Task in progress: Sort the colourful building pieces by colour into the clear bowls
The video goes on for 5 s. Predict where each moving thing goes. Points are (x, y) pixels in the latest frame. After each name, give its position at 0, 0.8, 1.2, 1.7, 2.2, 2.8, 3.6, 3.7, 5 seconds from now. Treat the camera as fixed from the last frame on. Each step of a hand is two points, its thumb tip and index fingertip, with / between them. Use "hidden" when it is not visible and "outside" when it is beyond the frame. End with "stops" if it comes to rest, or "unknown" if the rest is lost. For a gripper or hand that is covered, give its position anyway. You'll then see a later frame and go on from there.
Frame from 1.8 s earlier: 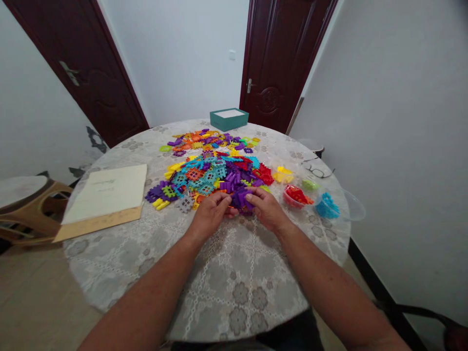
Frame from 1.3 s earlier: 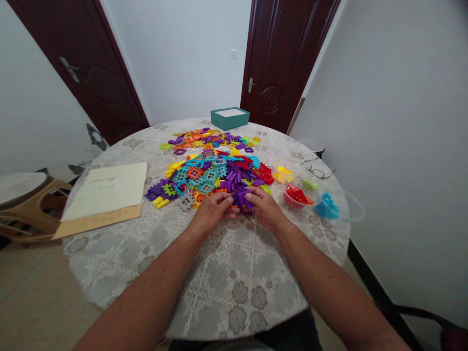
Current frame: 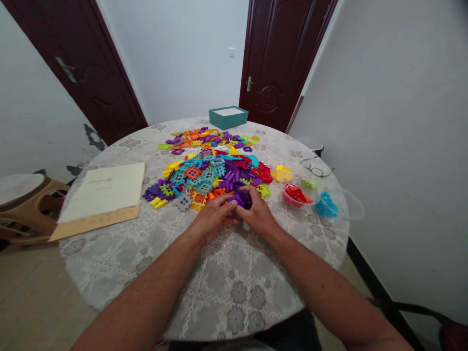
bunch of purple ridged pieces: (241, 199) (240, 199) (239, 198) (236, 196) (236, 200) (234, 200) (275, 138) (272, 135) (262, 156)
left hand: (239, 202)/(240, 198) (236, 198)/(238, 198) (235, 196)/(236, 196) (234, 196)/(235, 194) (235, 199)/(236, 195) (233, 198)/(237, 192) (233, 204)/(235, 203) (231, 204)/(233, 203) (229, 205)/(229, 204)
right hand: (235, 206)/(239, 191) (244, 199)/(241, 189) (242, 199)/(241, 188) (230, 211)/(237, 182) (233, 211)/(236, 185) (232, 208)/(230, 189) (269, 140)/(273, 131) (268, 139)/(271, 130) (265, 155)/(258, 154)

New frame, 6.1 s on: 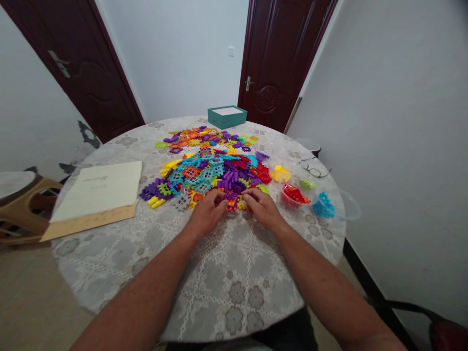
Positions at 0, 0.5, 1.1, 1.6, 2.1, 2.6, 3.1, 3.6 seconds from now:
yellow square gear piece: (242, 203) (242, 201) (249, 190) (245, 194) (236, 201) (228, 200) (228, 198) (233, 202)
left hand: (228, 201)/(227, 202) (225, 202)/(223, 205) (235, 213)/(236, 208) (236, 205)/(235, 201) (232, 201)/(228, 201) (226, 197)/(229, 197) (233, 198)/(232, 200) (232, 200)/(235, 202)
right hand: (246, 197)/(242, 196) (244, 209)/(245, 207) (255, 188)/(252, 192) (251, 190)/(249, 194) (244, 193)/(243, 198) (237, 208)/(228, 202) (233, 210)/(224, 203) (240, 198)/(238, 192)

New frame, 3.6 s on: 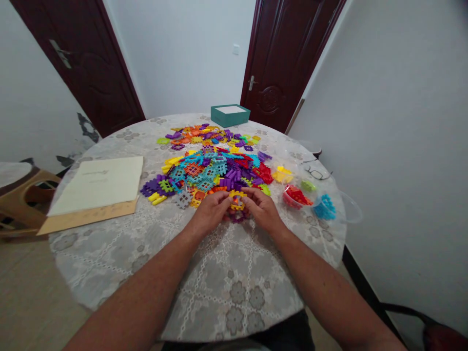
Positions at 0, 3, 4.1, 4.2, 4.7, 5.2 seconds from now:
purple square frame piece: (237, 215) (240, 196) hidden hidden hidden hidden
left hand: (235, 199)/(238, 201) (191, 174)/(193, 178) (212, 182)/(213, 184) (209, 180)/(210, 179) (215, 185)/(214, 177) (217, 185)/(214, 177)

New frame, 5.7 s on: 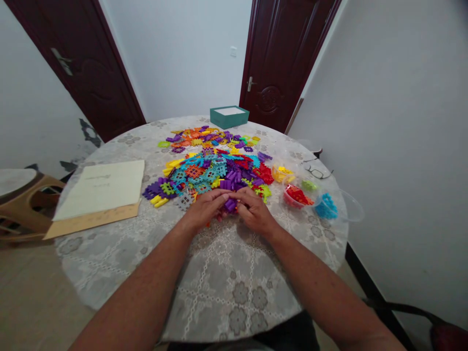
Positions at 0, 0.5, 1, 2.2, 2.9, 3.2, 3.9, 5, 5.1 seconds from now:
small purple ridged pieces: (230, 204) (231, 202) (237, 202) (266, 155) stops
lime green gear piece: hidden hidden hidden (257, 192) (258, 195) (256, 195) (261, 183) hidden hidden
left hand: (231, 198)/(234, 195) (231, 205)/(238, 193) (237, 203)/(236, 193) (227, 200)/(230, 200) (231, 206)/(233, 207) (233, 206)/(234, 199) (233, 198)/(232, 202) (235, 197)/(235, 198) (235, 198)/(236, 198)
right hand: (239, 204)/(226, 196) (232, 201)/(231, 190) (239, 203)/(240, 201) (266, 145)/(266, 145) (262, 195)/(258, 190) (259, 197)/(256, 194) (265, 184)/(265, 181) (247, 195)/(242, 198) (246, 199)/(243, 201)

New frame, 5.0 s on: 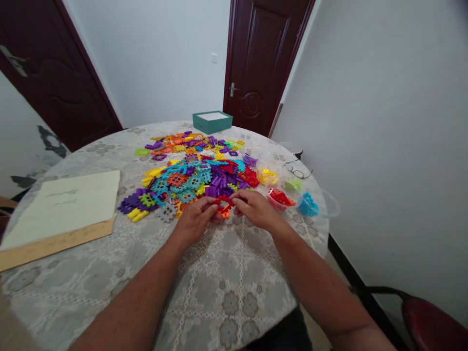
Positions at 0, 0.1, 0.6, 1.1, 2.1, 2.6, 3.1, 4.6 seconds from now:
red ring gear piece: (223, 204) (224, 204) (230, 198) (230, 204) (265, 204) (276, 193) (287, 191) (287, 191)
left hand: (221, 204)/(222, 204) (221, 205)/(222, 204) (222, 209)/(222, 209) (223, 213)/(222, 210) (223, 219)/(224, 210) (223, 219)/(223, 210) (223, 218)/(224, 200) (200, 203)/(199, 194)
right hand: (233, 201)/(229, 204) (232, 205)/(229, 207) (241, 200)/(236, 199) (241, 208)/(237, 204) (269, 207)/(261, 201) (283, 203)/(281, 191) unknown

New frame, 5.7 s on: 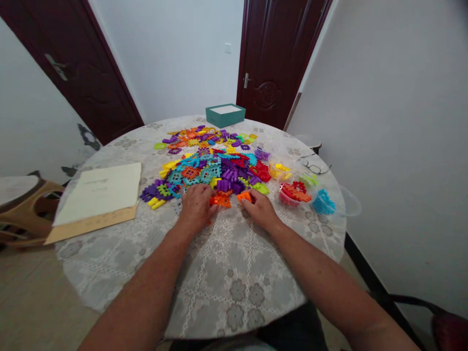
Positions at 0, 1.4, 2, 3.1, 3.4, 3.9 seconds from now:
orange ridged pieces: (244, 196) (234, 204) (235, 204) (247, 193) (300, 147) (294, 147)
left hand: (214, 205)/(215, 196) (226, 199)/(226, 192) (235, 201)/(233, 195) (228, 199)/(229, 196) (231, 205)/(232, 204) (228, 205)/(230, 204)
right hand: (243, 200)/(242, 200) (238, 209)/(234, 208) (233, 210)/(233, 196) (249, 200)/(245, 185) (297, 153)/(295, 140) (296, 151)/(294, 145)

